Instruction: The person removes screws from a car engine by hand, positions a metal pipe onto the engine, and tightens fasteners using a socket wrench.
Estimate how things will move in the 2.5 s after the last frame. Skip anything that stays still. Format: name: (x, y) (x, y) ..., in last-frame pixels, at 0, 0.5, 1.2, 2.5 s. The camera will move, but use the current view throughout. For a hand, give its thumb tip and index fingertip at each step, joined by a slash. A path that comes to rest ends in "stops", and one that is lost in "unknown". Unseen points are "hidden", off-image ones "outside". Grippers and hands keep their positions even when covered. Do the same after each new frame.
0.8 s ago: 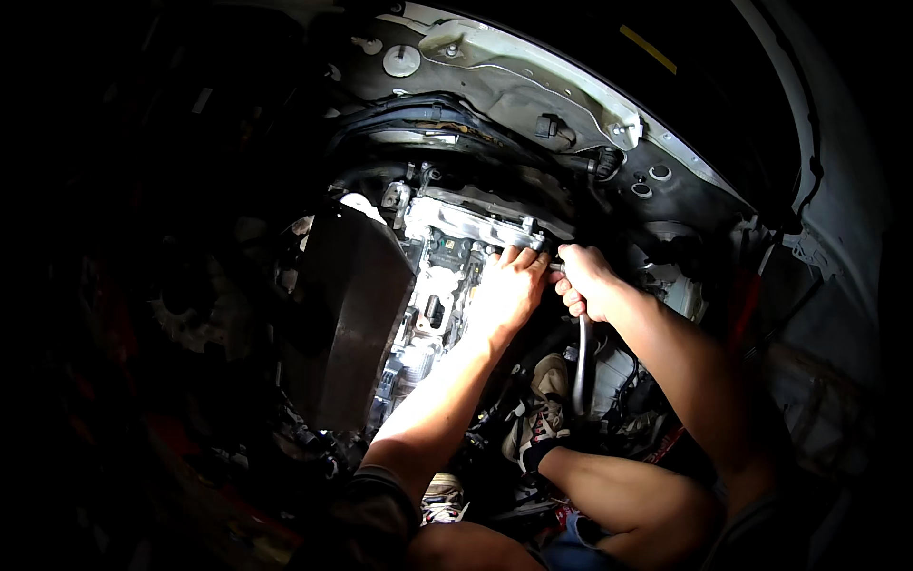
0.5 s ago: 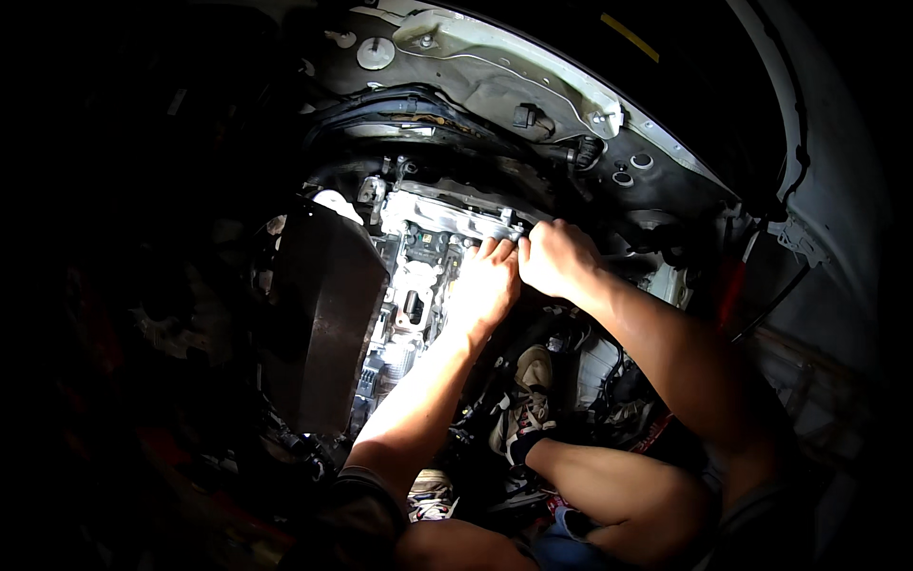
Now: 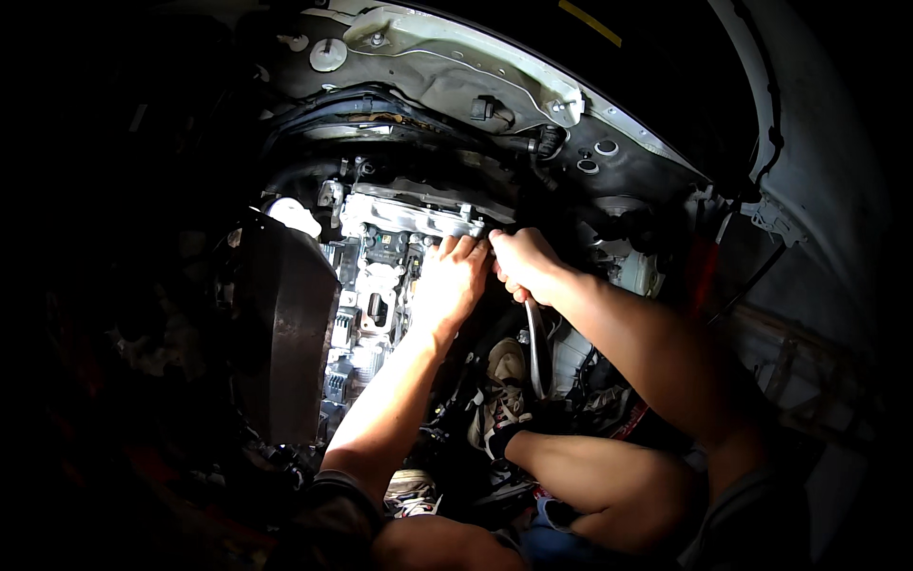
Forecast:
metal socket wrench: (534, 318) (567, 231) (562, 228) (532, 314)
right hand: (496, 241)/(494, 269) (492, 262)/(508, 261) (477, 258)/(486, 251) (495, 238)/(494, 257)

